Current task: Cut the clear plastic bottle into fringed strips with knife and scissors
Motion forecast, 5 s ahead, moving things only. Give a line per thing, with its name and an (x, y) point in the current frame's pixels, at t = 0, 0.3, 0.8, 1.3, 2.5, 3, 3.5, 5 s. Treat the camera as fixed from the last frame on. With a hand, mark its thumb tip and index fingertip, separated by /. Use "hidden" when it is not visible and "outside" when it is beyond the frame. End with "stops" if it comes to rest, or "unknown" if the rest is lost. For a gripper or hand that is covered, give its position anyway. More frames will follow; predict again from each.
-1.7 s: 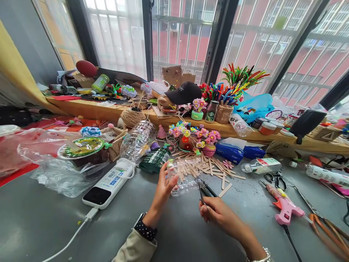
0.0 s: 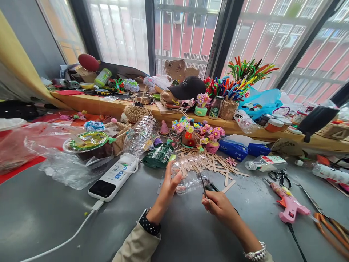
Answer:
right hand: (202, 198)/(208, 210) (202, 200)/(212, 211) (203, 202)/(211, 213) (204, 202)/(211, 210) (203, 203)/(210, 210) (205, 203)/(209, 215) (203, 206)/(210, 213) (204, 200)/(207, 212)

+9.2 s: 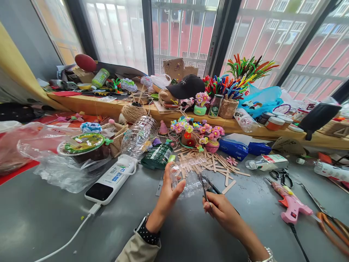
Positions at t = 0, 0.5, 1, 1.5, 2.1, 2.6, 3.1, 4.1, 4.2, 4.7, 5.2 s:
right hand: (203, 201)/(207, 213) (205, 199)/(208, 213) (203, 199)/(208, 212) (205, 200)/(207, 211) (200, 197)/(206, 212) (204, 201)/(207, 212) (203, 201)/(208, 213) (209, 207)/(209, 215) (210, 207)/(210, 217) (207, 208)/(210, 220) (208, 207)/(207, 216)

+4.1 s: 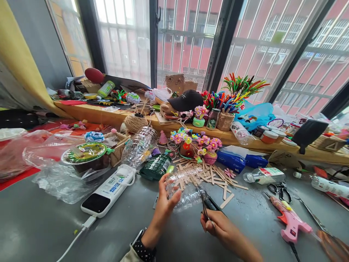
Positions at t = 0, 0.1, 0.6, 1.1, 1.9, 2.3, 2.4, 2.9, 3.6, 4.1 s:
left hand: (177, 189)/(168, 175) (177, 188)/(168, 175) (179, 189)/(168, 176) (182, 193)/(173, 175) stops
right hand: (207, 222)/(207, 231) (208, 222)/(209, 233) (205, 222)/(209, 237) (206, 221)/(205, 233) (202, 218)/(203, 231) (205, 219)/(202, 232) (204, 217)/(203, 231) (204, 215)/(205, 228) (205, 218)/(207, 233) (202, 214)/(207, 229)

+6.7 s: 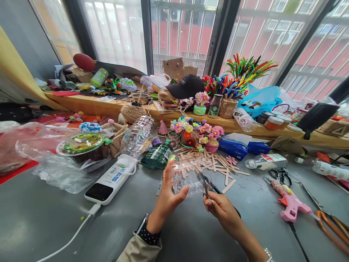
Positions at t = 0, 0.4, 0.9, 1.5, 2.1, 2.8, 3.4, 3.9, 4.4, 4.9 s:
right hand: (206, 198)/(210, 211) (206, 197)/(210, 212) (206, 201)/(211, 212) (207, 201)/(211, 212) (207, 202)/(212, 214) (209, 205)/(213, 218) (204, 199)/(210, 213) (203, 199)/(211, 215) (207, 205)/(213, 217) (204, 199)/(210, 208)

